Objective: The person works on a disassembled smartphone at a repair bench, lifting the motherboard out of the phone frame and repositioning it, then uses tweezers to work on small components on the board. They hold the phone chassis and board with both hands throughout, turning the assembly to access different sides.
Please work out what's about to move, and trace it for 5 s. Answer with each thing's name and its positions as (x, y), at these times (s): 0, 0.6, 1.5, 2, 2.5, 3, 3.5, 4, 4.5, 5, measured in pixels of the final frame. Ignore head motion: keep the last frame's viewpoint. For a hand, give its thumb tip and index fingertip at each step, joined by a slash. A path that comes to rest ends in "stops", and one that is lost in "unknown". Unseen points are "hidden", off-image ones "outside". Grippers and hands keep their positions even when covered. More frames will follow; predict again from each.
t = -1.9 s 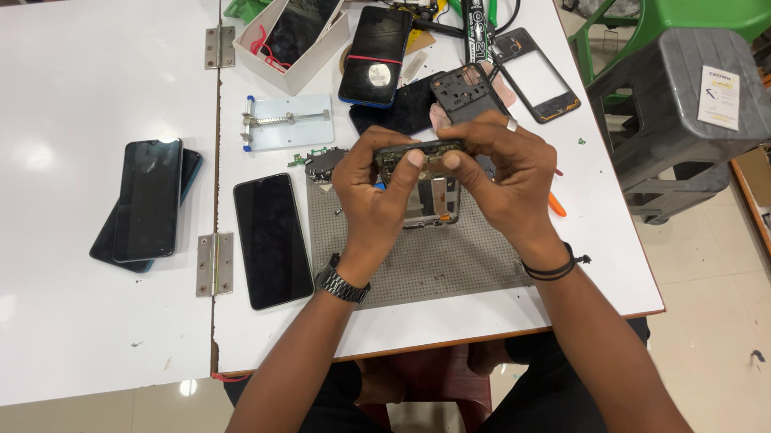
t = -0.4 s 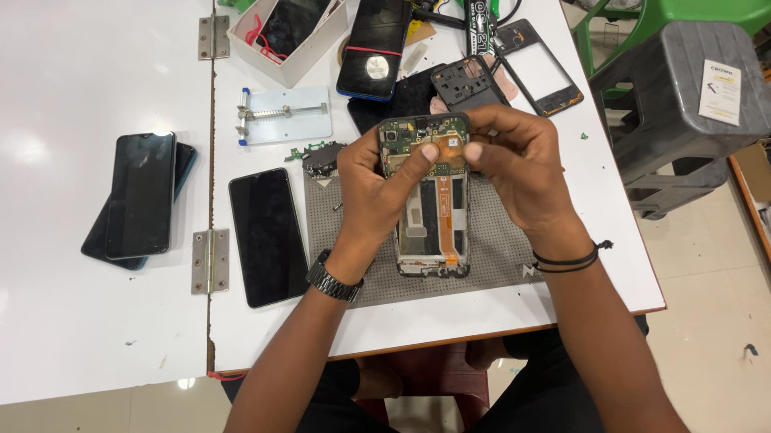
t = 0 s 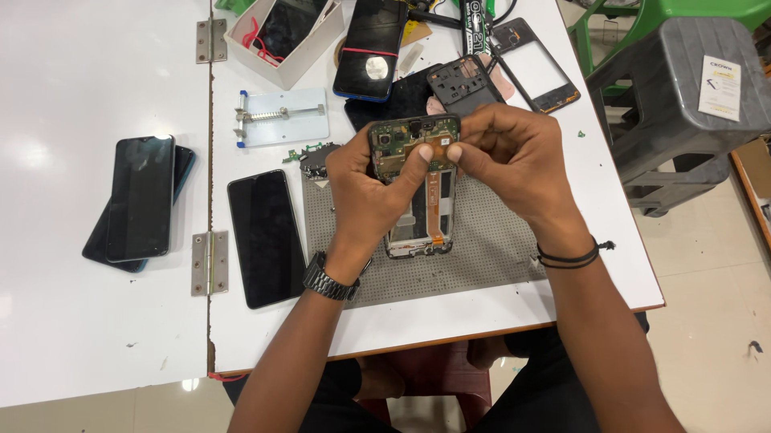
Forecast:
opened smartphone chassis with orange flex cable: (418, 191) (413, 184) (419, 183) (418, 182) (411, 180) (412, 182) (413, 179) (414, 175) (429, 171) (436, 176)
green motherboard with copper foil: (416, 148) (409, 140) (421, 139) (409, 134) (394, 131) (396, 134) (397, 133) (400, 136) (406, 127) (406, 136)
left hand: (430, 147)/(418, 140) (420, 139)/(412, 132) (446, 158)/(429, 134) (434, 146)/(420, 129) (418, 147)/(409, 128) (420, 150)/(411, 131) (420, 148)/(407, 128) (426, 148)/(396, 110) (447, 154)/(425, 93) (446, 156)/(433, 108)
right hand: (454, 149)/(454, 136) (444, 163)/(441, 150) (456, 158)/(464, 151) (450, 151)/(449, 139) (466, 143)/(464, 104) (454, 158)/(456, 149) (460, 150)/(442, 145) (448, 151)/(447, 148) (451, 142)/(450, 138) (455, 145)/(451, 139)

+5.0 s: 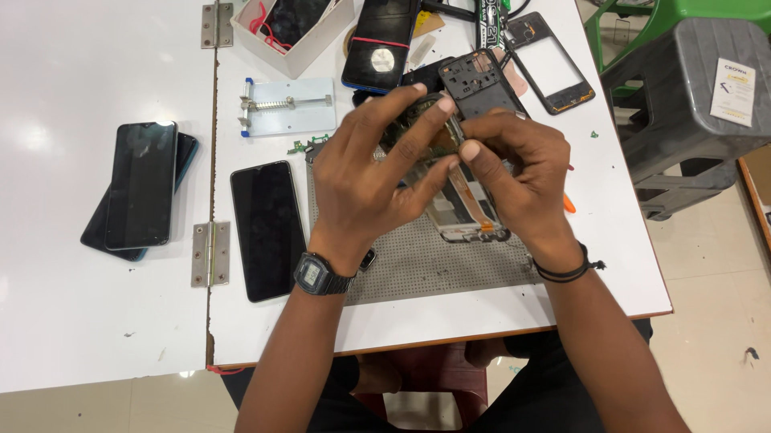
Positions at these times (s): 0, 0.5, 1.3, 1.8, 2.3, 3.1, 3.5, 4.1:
opened smartphone chassis with orange flex cable: (446, 174) (441, 189) (440, 192) (440, 195) (444, 188) (434, 186) (432, 184) (446, 188)
green motherboard with copper foil: (417, 133) (412, 155) (411, 163) (410, 167) (411, 158) (407, 159) (406, 154) (405, 145)
left hand: (457, 155)/(446, 106) (454, 166)/(432, 127) (454, 179)/(427, 145) (449, 184)/(426, 148) (443, 168)/(412, 120) (434, 160)/(432, 133) (433, 148)/(430, 124) (425, 130)/(421, 112)
right hand: (466, 144)/(461, 138) (462, 154)/(455, 152) (462, 164)/(452, 161) (459, 169)/(452, 164) (462, 159)/(457, 154) (443, 171)/(444, 159) (439, 163)/(441, 151) (451, 168)/(438, 136)

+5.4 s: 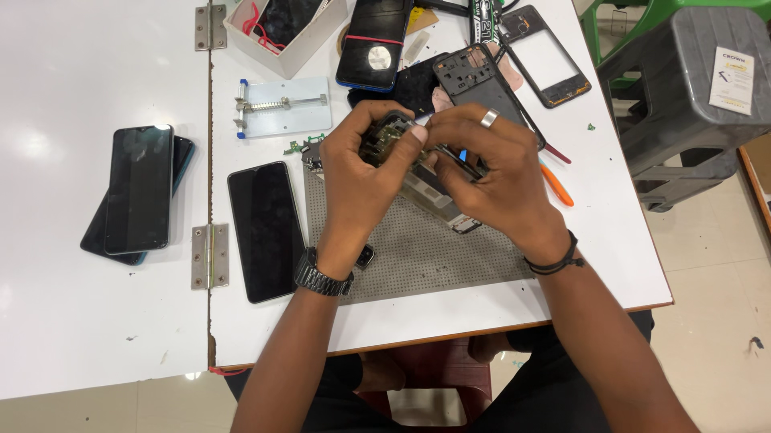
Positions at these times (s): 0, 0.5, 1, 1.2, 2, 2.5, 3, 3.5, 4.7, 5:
opened smartphone chassis with orange flex cable: (430, 177) (435, 188) (430, 184) (431, 183) (431, 177) (437, 173) (447, 160) (450, 158) stops
green motherboard with copper foil: (392, 143) (398, 150) (393, 145) (393, 144) (399, 145) (410, 139) (420, 126) (423, 123) (432, 125) (434, 125)
left hand: (420, 130)/(410, 120) (420, 132)/(412, 125) (416, 127)/(406, 121) (417, 127)/(407, 121) (414, 117)/(411, 116) (409, 132)/(400, 87) (393, 151)/(391, 118) (391, 150)/(407, 95) (409, 152)/(415, 102) (417, 166)/(422, 101)
right hand: (438, 158)/(432, 143) (429, 173)/(431, 153) (425, 173)/(430, 158) (430, 177)/(431, 164) (421, 166)/(442, 129) (433, 155)/(417, 106) (436, 146)/(443, 82) (440, 141)/(437, 81) (447, 130)/(459, 91) (455, 114)/(470, 98)

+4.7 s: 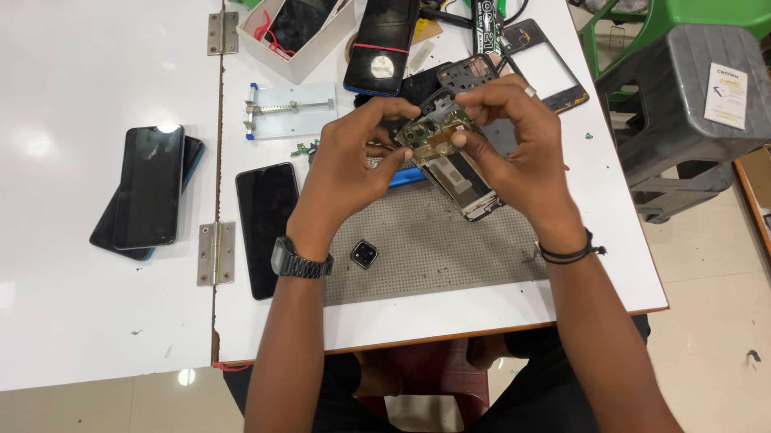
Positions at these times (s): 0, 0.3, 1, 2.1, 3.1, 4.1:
green motherboard with copper foil: (435, 132) (437, 132) (434, 134) (433, 140) (439, 143) (439, 155)
left hand: (412, 158)/(419, 110) (420, 171)/(426, 109) (424, 171)/(433, 107) (442, 160)/(429, 118) (463, 184)/(444, 112) (460, 171)/(438, 119)
right hand: (449, 137)/(461, 100) (457, 122)/(471, 107) (458, 125)/(474, 113) (474, 123)/(472, 110) (468, 129)/(484, 112) (461, 135)/(482, 129)

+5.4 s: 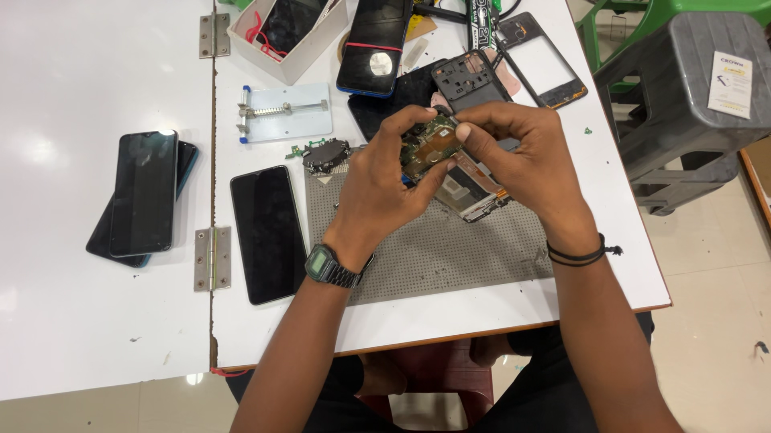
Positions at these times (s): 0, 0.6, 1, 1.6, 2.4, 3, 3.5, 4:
opened smartphone chassis with orange flex cable: (458, 172) (450, 173) (441, 176) (452, 154) (417, 174) (413, 169) (430, 176) (439, 182)
green motherboard with copper foil: (430, 144) (419, 138) (414, 137) (442, 109) (400, 129) (410, 140) (428, 173) (436, 185)
left hand: (452, 167)/(425, 110) (434, 137)/(426, 112) (425, 130)/(417, 101) (372, 117)/(408, 114) (417, 127)/(407, 117) (430, 134)/(415, 118) (450, 169)/(436, 154) (461, 182)/(447, 168)
right hand: (460, 131)/(454, 122) (450, 132)/(448, 126) (455, 139)/(446, 123) (483, 112)/(477, 95) (457, 132)/(444, 101) (430, 156)/(439, 124) (440, 173)/(455, 151) (439, 186)/(465, 174)

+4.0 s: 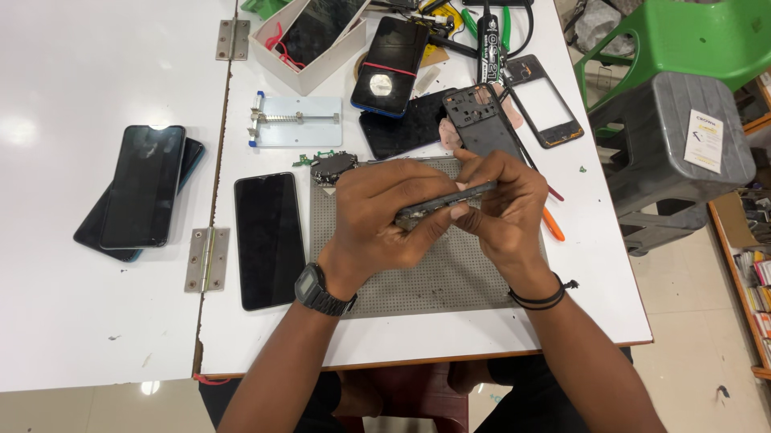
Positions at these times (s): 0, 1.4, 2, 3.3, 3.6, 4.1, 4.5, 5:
opened smartphone chassis with orange flex cable: (445, 206) (427, 206) (432, 202) (416, 199) (418, 199) (417, 197) (416, 186) (417, 194)
green motherboard with copper foil: (441, 208) (426, 167) (434, 171) (411, 156) (414, 158) (413, 159) stops
left hand: (468, 207)/(456, 192) (443, 165)/(437, 154) (453, 172)/(441, 155) (429, 152)/(420, 141) (432, 155)/(421, 142) (433, 154)/(413, 130) (437, 161)/(415, 138) (434, 159)/(403, 125)
right hand: (443, 209)/(468, 201) (441, 193)/(463, 181) (448, 188)/(464, 175) (464, 167)/(465, 150) (464, 169)/(465, 153) (455, 177)/(466, 150) (447, 167)/(457, 154) (450, 166)/(463, 161)

